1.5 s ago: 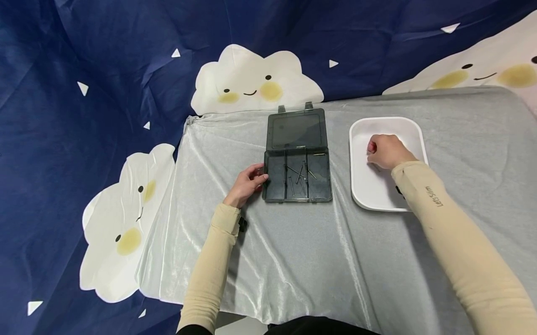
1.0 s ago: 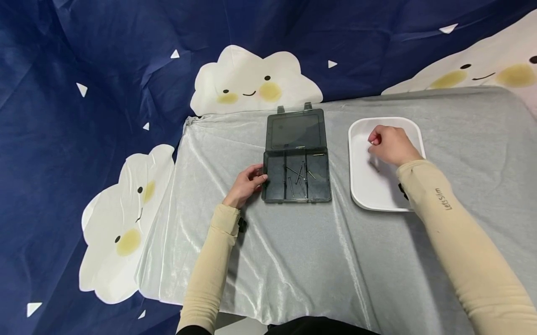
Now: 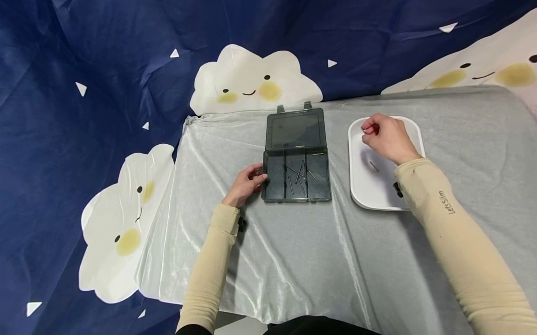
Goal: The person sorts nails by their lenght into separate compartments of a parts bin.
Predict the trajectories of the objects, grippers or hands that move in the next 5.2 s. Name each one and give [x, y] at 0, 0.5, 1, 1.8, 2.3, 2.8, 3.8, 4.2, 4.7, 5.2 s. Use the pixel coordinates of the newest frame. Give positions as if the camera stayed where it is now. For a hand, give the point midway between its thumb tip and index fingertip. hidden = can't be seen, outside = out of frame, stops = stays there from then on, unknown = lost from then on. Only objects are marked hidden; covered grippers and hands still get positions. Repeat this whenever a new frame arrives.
short brass nail: [362, 131] [354, 132] [343, 140] [325, 153] [318, 163] [317, 172] [315, 179] stops
right hand: [371, 132] [365, 134] [353, 141] [336, 156] [329, 165] [327, 173] [326, 183] [327, 180] [337, 165] [357, 155]

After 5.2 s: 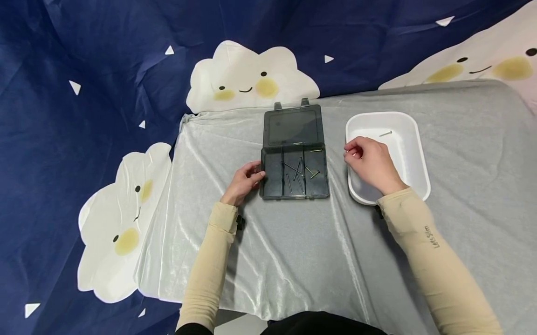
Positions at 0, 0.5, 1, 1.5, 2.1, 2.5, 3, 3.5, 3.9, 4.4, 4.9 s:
short brass nail: [386, 133] [386, 133] hidden hidden hidden [376, 143] [376, 148] [375, 149] [376, 148] [377, 146] [379, 139]
right hand: [355, 152] [376, 134] [385, 131] [382, 138] [385, 145] [385, 146] [384, 150] [384, 152] [383, 151] [385, 150] [388, 142]

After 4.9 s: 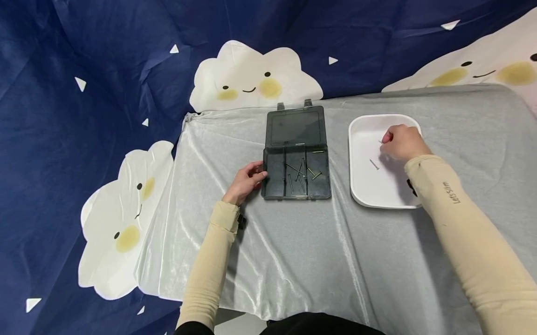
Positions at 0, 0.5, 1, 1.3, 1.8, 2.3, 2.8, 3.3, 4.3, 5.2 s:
short brass nail: [382, 141] [381, 134] [371, 131] [362, 130] [347, 134] [330, 142] [320, 151] [316, 155] [311, 159] [311, 159]
right hand: [391, 145] [390, 136] [379, 133] [369, 132] [356, 136] [339, 142] [332, 151] [330, 157] [331, 156] [363, 133]

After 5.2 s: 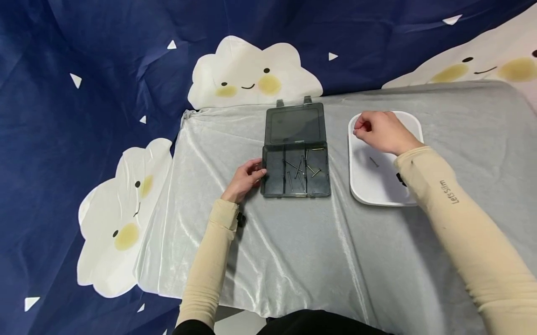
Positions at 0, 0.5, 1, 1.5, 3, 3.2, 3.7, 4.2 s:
short brass nail: [373, 161] [373, 161] [372, 161] [372, 160] [370, 151] [369, 149] [359, 142] [346, 145]
right hand: [363, 130] [377, 145] [380, 162] [381, 163] [379, 152] [379, 149] [367, 143] [354, 146]

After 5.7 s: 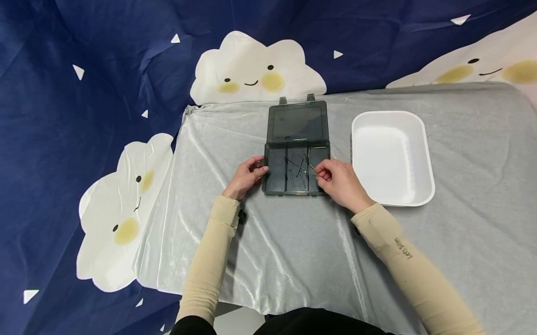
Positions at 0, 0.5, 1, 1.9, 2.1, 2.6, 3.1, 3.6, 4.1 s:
short brass nail: [317, 174] [319, 177] [318, 182] [318, 188] stops
left hand: [273, 162] [273, 162] [273, 162] [273, 162] [273, 162] [274, 161] [268, 142] [273, 138] [274, 139]
right hand: [324, 176] [326, 178] [325, 182] [326, 178] [328, 173] [337, 140] [336, 117] [328, 128] [328, 137]

